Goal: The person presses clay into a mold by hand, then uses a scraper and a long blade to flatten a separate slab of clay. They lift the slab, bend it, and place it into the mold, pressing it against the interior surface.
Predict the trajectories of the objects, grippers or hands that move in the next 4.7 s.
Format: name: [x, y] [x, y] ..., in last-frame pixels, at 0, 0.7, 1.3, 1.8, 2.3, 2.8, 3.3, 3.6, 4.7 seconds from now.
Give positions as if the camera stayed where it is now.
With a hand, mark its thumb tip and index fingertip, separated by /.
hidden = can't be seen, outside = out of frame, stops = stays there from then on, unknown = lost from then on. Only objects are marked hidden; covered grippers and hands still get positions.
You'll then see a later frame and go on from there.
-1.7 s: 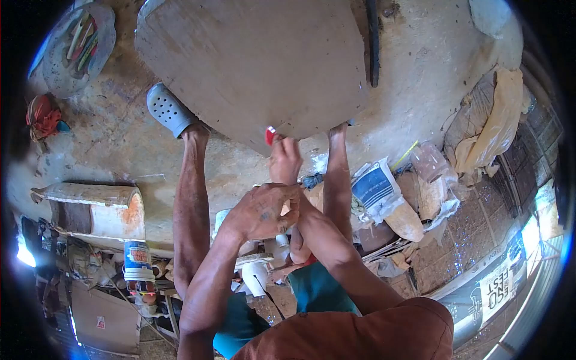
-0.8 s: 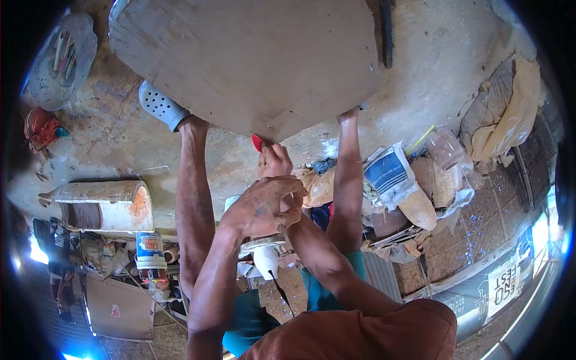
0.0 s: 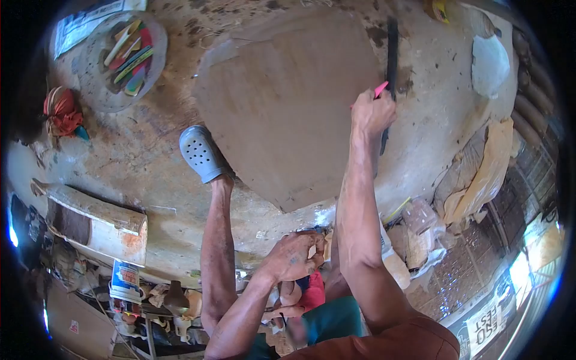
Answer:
red plastic scraper: [378, 91] [206, 106] [277, 209] [269, 169] [305, 195] [299, 181] [329, 134] [329, 65] [341, 146]
left hand: [317, 257]/[317, 248] [277, 213]/[275, 201] [345, 282]/[346, 268] [347, 275]/[351, 256] [343, 269]/[347, 260] [344, 264]/[347, 253] [342, 261]/[347, 248] [344, 255]/[350, 241] [349, 246]/[354, 230]
right hand: [370, 92]/[374, 96] [224, 111]/[216, 106] [287, 213]/[282, 208] [286, 169]/[273, 163] [316, 197]/[313, 194] [309, 184]/[307, 183] [344, 138]/[338, 132] [351, 61]/[347, 59] [347, 147]/[343, 136]

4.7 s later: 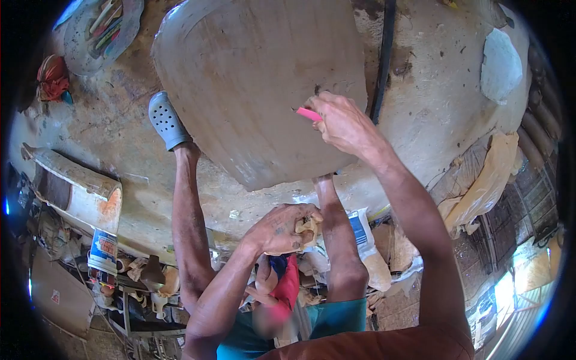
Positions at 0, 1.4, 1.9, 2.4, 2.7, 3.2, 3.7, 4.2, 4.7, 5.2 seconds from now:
red plastic scraper: [309, 114] [336, 95] [214, 17] [310, 173] [333, 191] [359, 185] [275, 203] [368, 46] [408, 113] [60, 68]
long dark blade: [386, 47] [386, 47] [386, 47] [386, 47] [392, 77] [386, 94] [386, 139] [394, 150] [402, 151] [394, 152]
left hand: [306, 236]/[317, 219] [245, 182]/[262, 153] [192, 133]/[195, 114] [322, 171]/[321, 155] [397, 130]/[383, 115] [395, 135]/[393, 130] [370, 190]/[355, 174] [369, 201]/[356, 182] [347, 197]/[338, 198] [346, 192]/[332, 189]
right hand: [315, 116]/[313, 103] [321, 90]/[322, 93] [225, 0]/outside [346, 186]/[348, 180] [385, 192]/[385, 197] [413, 191]/[409, 190] [391, 212]/[391, 205] [403, 63]/[403, 57] [439, 119]/[431, 113] unknown

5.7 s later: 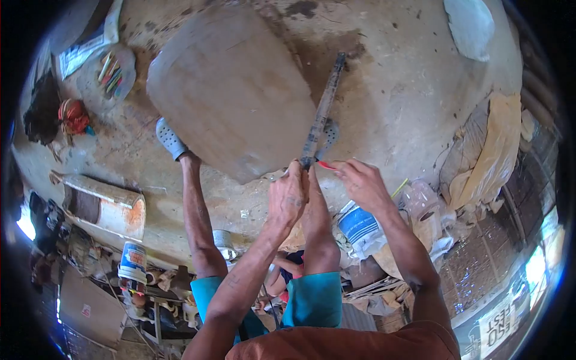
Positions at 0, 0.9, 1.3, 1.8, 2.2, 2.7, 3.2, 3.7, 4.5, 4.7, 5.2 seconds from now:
red plastic scraper: [328, 166] [347, 93] [186, 161] [116, 140] stops
long dark blade: [322, 112] [332, 130] [327, 124] [323, 129] [345, 137] [417, 138] [392, 144] [391, 45] [165, 86] [165, 72] [178, 64]
left hand: [306, 172]/[298, 171] [311, 173]/[307, 181] [299, 166]/[300, 166] [303, 162]/[303, 172] [343, 182]/[332, 184] [386, 125]/[368, 103] [396, 92]/[395, 96] [356, 228]/[365, 220] [119, 131]/[113, 119] [118, 118]/[110, 109] [123, 117]/[117, 105]
right hand: [340, 170]/[335, 161] [364, 95]/[364, 96] [179, 174]/[181, 148] [319, 115]/[327, 115] [346, 130]/[351, 122] [412, 167]/[419, 152] [394, 199]/[400, 180] [377, 142]/[378, 117] [217, 48]/[203, 20] [243, 10]/outside [264, 8]/outside

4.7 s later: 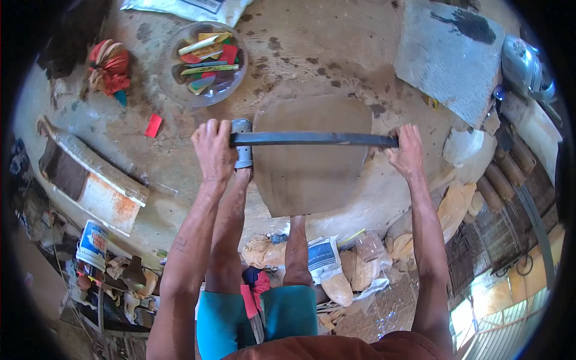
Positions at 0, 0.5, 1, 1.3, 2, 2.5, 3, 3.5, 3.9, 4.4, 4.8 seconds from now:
long dark blade: [311, 138] [316, 132] [305, 119] [304, 116] [301, 103] [296, 104] [308, 108] [311, 107] [311, 106] [312, 112] [312, 116]
left hand: [228, 139]/[229, 127] [229, 137]/[232, 123] [227, 129]/[229, 117] [224, 132]/[227, 117] [221, 117]/[225, 100] [216, 123]/[218, 106] [234, 114]/[238, 101] [233, 115]/[236, 100] [232, 116]/[235, 100] [234, 119]/[237, 105] [237, 124]/[241, 111]
right hand: [388, 146]/[395, 131] [389, 142]/[395, 128] [384, 125]/[386, 110] [380, 119]/[383, 106] [376, 107]/[377, 94] [372, 106]/[371, 92] [383, 117]/[383, 102] [383, 114]/[382, 103] [383, 115]/[380, 101] [383, 118]/[381, 105] [385, 121]/[382, 108]

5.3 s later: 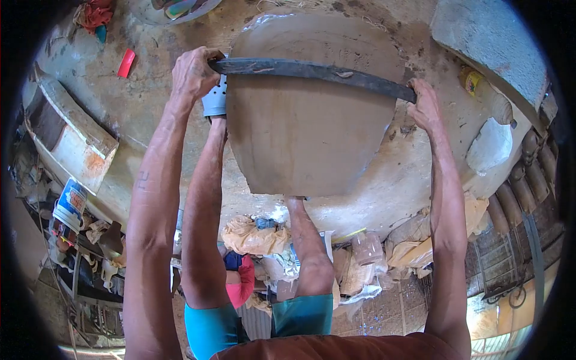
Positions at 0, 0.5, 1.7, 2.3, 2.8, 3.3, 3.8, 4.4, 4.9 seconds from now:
long dark blade: [312, 71] [309, 103] [302, 151] [292, 185] [277, 197] [278, 208] [418, 160] [409, 65] [411, 58]
left hand: [210, 71]/[217, 53] [213, 104]/[219, 87] [227, 166]/[230, 151] [231, 180]/[235, 171] [224, 187]/[230, 178] [223, 194]/[233, 175] [230, 237]/[227, 217] [326, 244]/[318, 232] [346, 262]/[340, 248]
right hand: [413, 99]/[410, 83] [398, 129]/[398, 113] [376, 174]/[376, 164] [351, 203]/[353, 193] [328, 215]/[331, 207] [326, 228]/[329, 218] [376, 249]/[384, 241] [405, 136]/[411, 130] [426, 148]/[430, 134]

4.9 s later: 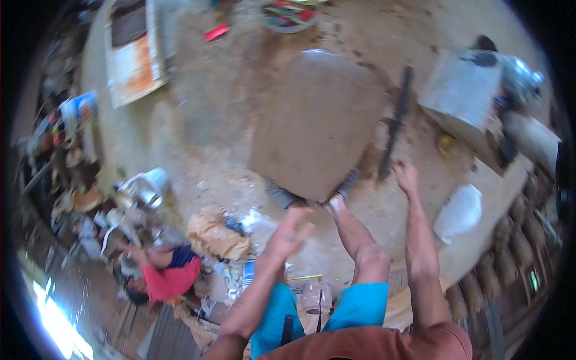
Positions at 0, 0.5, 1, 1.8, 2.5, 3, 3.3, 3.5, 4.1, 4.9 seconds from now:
flat clay slab: [317, 124] [317, 124] [325, 124] [323, 143] [293, 109] [323, 132] [319, 131] [314, 128] [209, 249] [102, 203]
left hand: [313, 225]/[310, 212] [346, 76]/[355, 55] [345, 78]/[359, 63] [336, 105]/[342, 99] [339, 120]/[340, 116] [321, 107]/[302, 103] [315, 119]/[296, 108] [305, 143]/[287, 124] [189, 307]/[187, 251] unknown
right hand: [393, 162]/[398, 159] [373, 91]/[382, 83] [372, 91]/[382, 84] [376, 118]/[370, 109] [325, 85]/[307, 87] [318, 114]/[306, 110] [319, 136]/[310, 131] [348, 168]/[342, 158] [249, 296]/[268, 255] [42, 220]/[58, 184]

